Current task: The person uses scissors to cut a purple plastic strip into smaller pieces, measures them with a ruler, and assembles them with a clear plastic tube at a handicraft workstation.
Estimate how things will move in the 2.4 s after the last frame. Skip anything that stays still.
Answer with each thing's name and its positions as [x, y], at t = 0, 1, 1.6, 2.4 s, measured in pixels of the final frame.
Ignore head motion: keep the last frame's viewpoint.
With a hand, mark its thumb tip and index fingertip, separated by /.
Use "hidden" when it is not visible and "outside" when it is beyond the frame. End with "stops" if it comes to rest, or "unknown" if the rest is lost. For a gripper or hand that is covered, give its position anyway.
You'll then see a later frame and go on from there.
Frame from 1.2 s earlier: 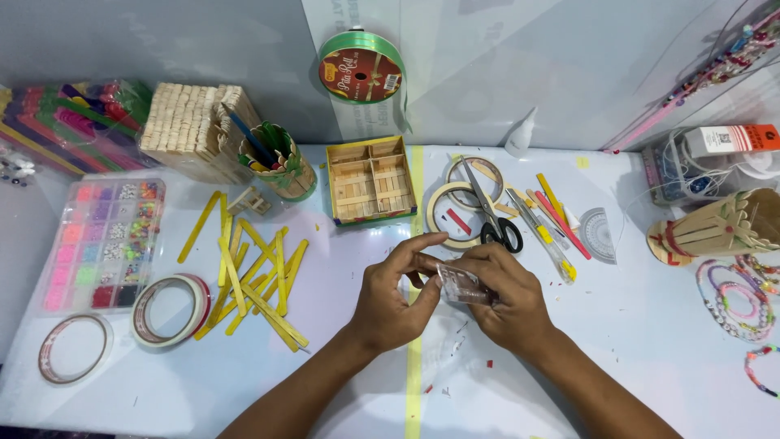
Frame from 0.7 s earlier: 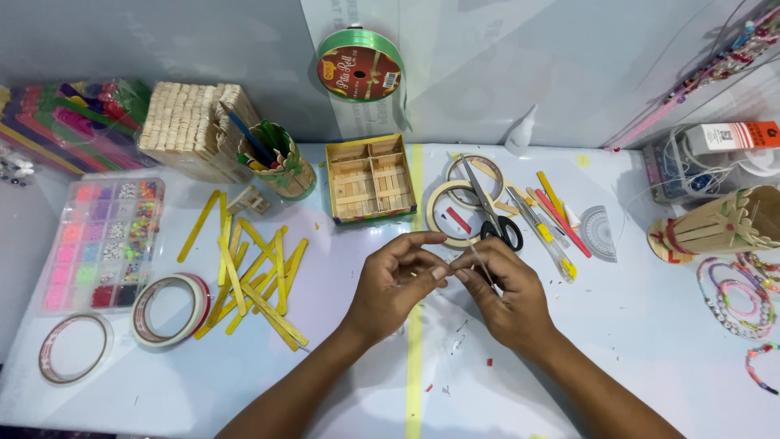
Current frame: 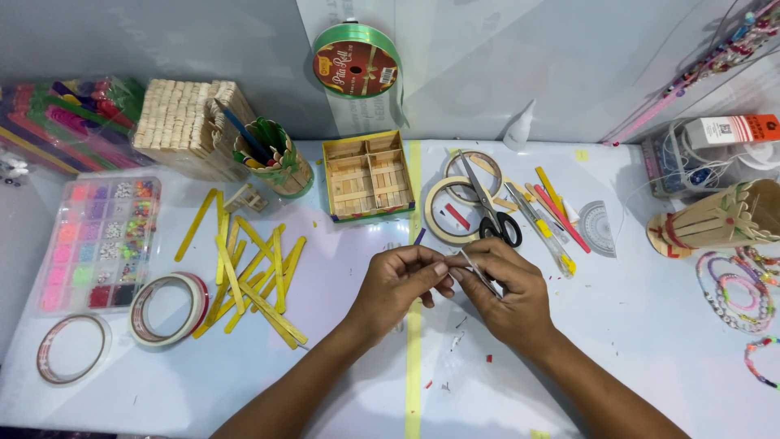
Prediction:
clear plastic ruler: [481, 274] [516, 250] [516, 235] [502, 238]
clear plastic tube: hidden [390, 292] [392, 301] [406, 276]
left hand: [446, 266]/[453, 268] [382, 248]/[378, 233] [392, 282]/[385, 256] [422, 257]/[403, 215]
right hand: [455, 267]/[449, 259] [474, 258]/[478, 253] [487, 248]/[479, 242] [475, 265]/[476, 270]

